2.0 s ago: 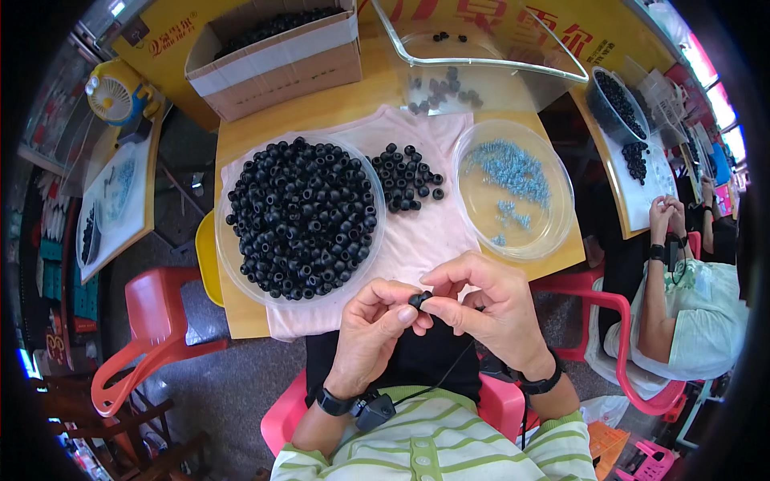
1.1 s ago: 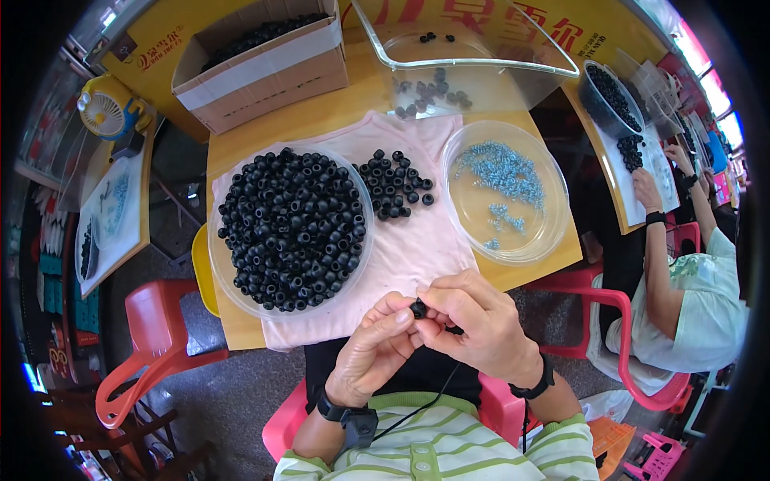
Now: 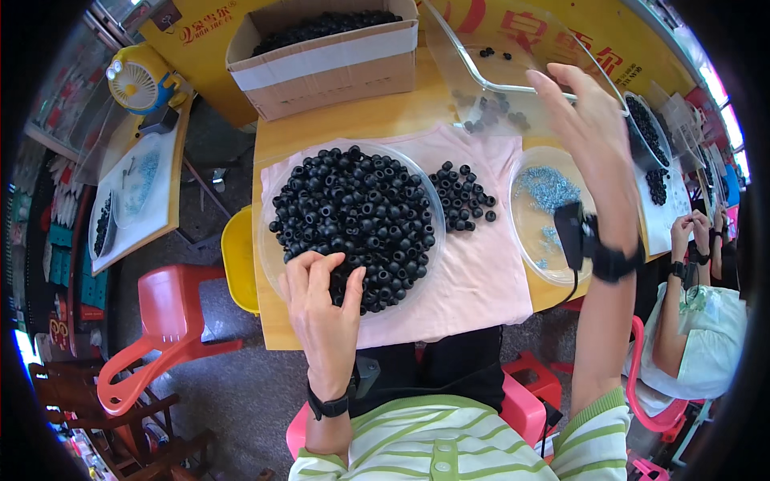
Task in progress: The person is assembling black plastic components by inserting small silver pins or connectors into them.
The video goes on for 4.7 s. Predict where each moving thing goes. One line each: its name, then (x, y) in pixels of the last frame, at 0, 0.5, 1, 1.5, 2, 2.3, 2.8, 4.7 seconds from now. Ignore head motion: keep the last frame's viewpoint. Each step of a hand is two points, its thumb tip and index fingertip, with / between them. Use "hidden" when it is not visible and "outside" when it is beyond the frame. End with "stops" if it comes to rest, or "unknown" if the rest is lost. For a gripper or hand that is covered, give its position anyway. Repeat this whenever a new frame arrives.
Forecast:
black plastic bead: hidden hidden (487, 317) (476, 311) (482, 333) (471, 337) (414, 354) (459, 329)
left hand: (358, 275)/(338, 261) (360, 273)/(346, 264) (481, 329)/(485, 303) (462, 312)/(477, 302) (474, 341)/(485, 320) (462, 343)/(473, 328) (401, 358)/(417, 344) (455, 341)/(456, 322)
right hand: (542, 77)/(559, 73) (565, 265)/(568, 262) (548, 250)/(552, 248) (571, 258)/(569, 246) (488, 344)/(497, 328) (476, 351)/(482, 332) (421, 293)/(416, 278) (492, 321)/(486, 310)

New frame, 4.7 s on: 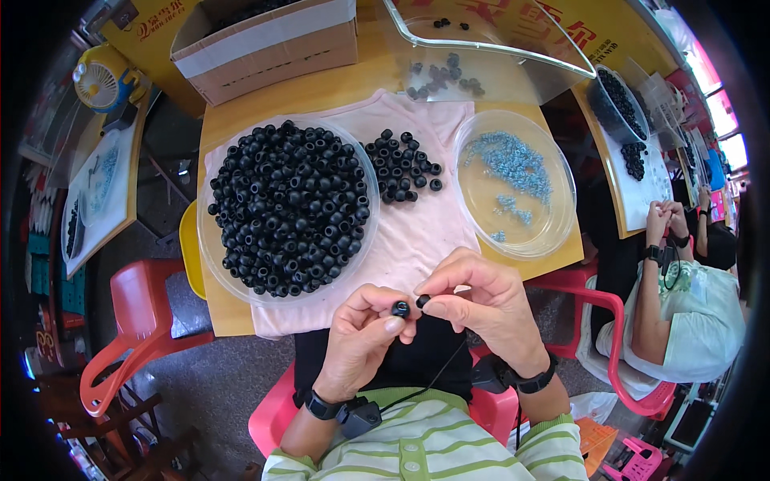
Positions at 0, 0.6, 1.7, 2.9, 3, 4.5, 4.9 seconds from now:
black plastic bead: (399, 309) (425, 310) (467, 51) hidden hidden hidden hidden
black plastic bead: hidden hidden hidden hidden hidden (416, 294) (412, 313)
left hand: (394, 322)/(395, 301) (409, 319)/(416, 300) (261, 276)/(268, 248) (304, 266)/(305, 250) (316, 268)/(320, 249) (401, 291)/(416, 280) (403, 318)/(412, 297)
right hand: (432, 300)/(425, 287) (438, 308)/(431, 295) (458, 76)/(477, 58) (488, 229)/(491, 220) (488, 231)/(490, 221) (501, 214)/(505, 209) (477, 280)/(478, 265)

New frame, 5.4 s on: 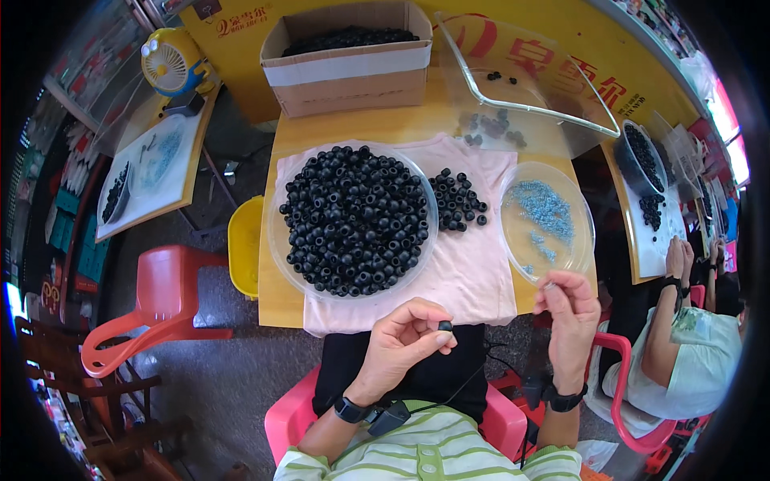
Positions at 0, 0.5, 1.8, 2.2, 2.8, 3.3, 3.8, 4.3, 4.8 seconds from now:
black plastic bead: (445, 327) (446, 331) (411, 349) (402, 356) (408, 356) (418, 352) (416, 343) (424, 341) (425, 339)
small black plastic plunger: hidden hidden hidden hidden hidden hidden hidden (464, 277) (463, 295)
left hand: (443, 335)/(445, 317) (446, 340)/(449, 312) (401, 354)/(415, 342) (395, 363)/(406, 351) (402, 360)/(412, 350) (412, 356)/(420, 345) (410, 344)/(418, 336) (419, 343)/(424, 334) (418, 343)/(426, 331)
right hand: (549, 290)/(548, 277) (568, 281)/(568, 275) (422, 304)/(423, 276) (393, 260)/(384, 251) (388, 262)/(385, 256) (380, 261)/(378, 256) (464, 271)/(460, 262) (473, 292)/(474, 276) (467, 287)/(468, 277)

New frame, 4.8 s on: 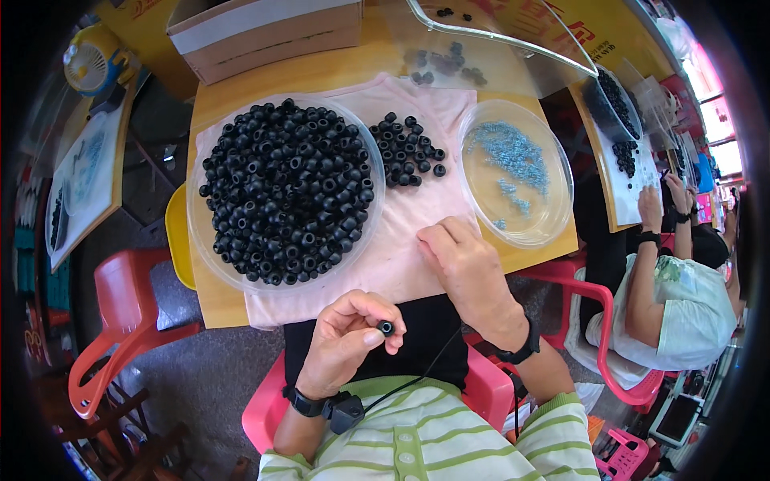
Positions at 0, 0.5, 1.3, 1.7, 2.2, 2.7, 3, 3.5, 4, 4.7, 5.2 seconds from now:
black plastic bead: (385, 327) (406, 310) (420, 314) (413, 322) hidden hidden hidden hidden hidden hidden hidden
small black plastic plunger: (425, 266) (426, 302) hidden hidden hidden hidden hidden hidden hidden hidden hidden
tangled silver springs: hidden hidden hidden hidden hidden hidden hidden (491, 224) (496, 214) (425, 265) (419, 259)
left hand: (378, 334)/(386, 316) (395, 320)/(401, 304) (408, 316)/(418, 308) (393, 315)/(403, 309) (314, 258)/(301, 231) (329, 240)/(316, 236) (305, 235)/(296, 225) (429, 306)/(429, 283) (436, 269)/(443, 257) (412, 279)/(423, 257) (416, 269)/(414, 259)
right hand: (429, 252)/(430, 240) (437, 305)/(429, 288) (426, 322)/(431, 299) (412, 322)/(419, 305) (500, 13)/(520, 19) (541, 101)/(531, 81) (553, 219)/(551, 208) (508, 229)/(507, 219) (508, 220)/(512, 212) (440, 265)/(434, 270) (432, 262)/(431, 262)

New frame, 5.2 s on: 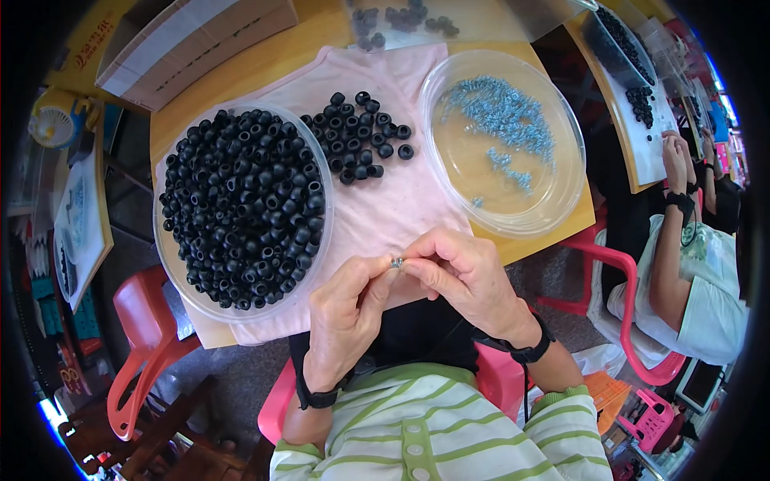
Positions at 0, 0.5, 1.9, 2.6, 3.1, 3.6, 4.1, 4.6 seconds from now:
left hand: (393, 273)/(390, 262) (391, 270)/(387, 263) (387, 276)/(386, 266) (375, 267)/(370, 245) (395, 276)/(396, 259) (395, 269)/(389, 254) (378, 321)/(386, 282) (362, 335)/(363, 305)
right hand: (410, 265)/(411, 263) (406, 267)/(407, 264) (413, 271)/(406, 262) (412, 263)/(412, 246) (419, 268)/(412, 265) (434, 270)/(435, 260) stops

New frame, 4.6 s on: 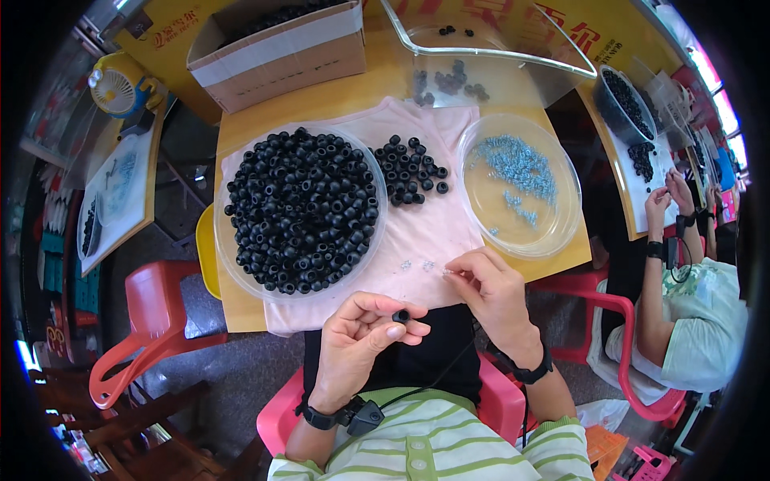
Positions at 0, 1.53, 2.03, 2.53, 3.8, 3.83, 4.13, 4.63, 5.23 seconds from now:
black plastic bead: (401, 316) (345, 328) (352, 329) (365, 337) (384, 328) (384, 328) (394, 318) (418, 314) (424, 316)
small black plastic plunger: hidden hidden hidden hidden (455, 266) (454, 266) (451, 267) (428, 305) hidden
left hand: (395, 321)/(398, 299) (338, 335)/(347, 317) (347, 336)/(353, 320) (360, 345)/(366, 326) (382, 333)/(386, 317) (382, 333)/(387, 317) (391, 323)/(393, 312) (413, 327)/(414, 305) (418, 329)/(417, 310)
right hand: (455, 280)/(457, 272) (357, 258)/(352, 251) (352, 255)/(349, 250) (343, 251)/(343, 248) (466, 270)/(470, 262) (464, 270)/(466, 262) (458, 273)/(463, 264) (434, 311)/(437, 299) (438, 324)/(434, 298)

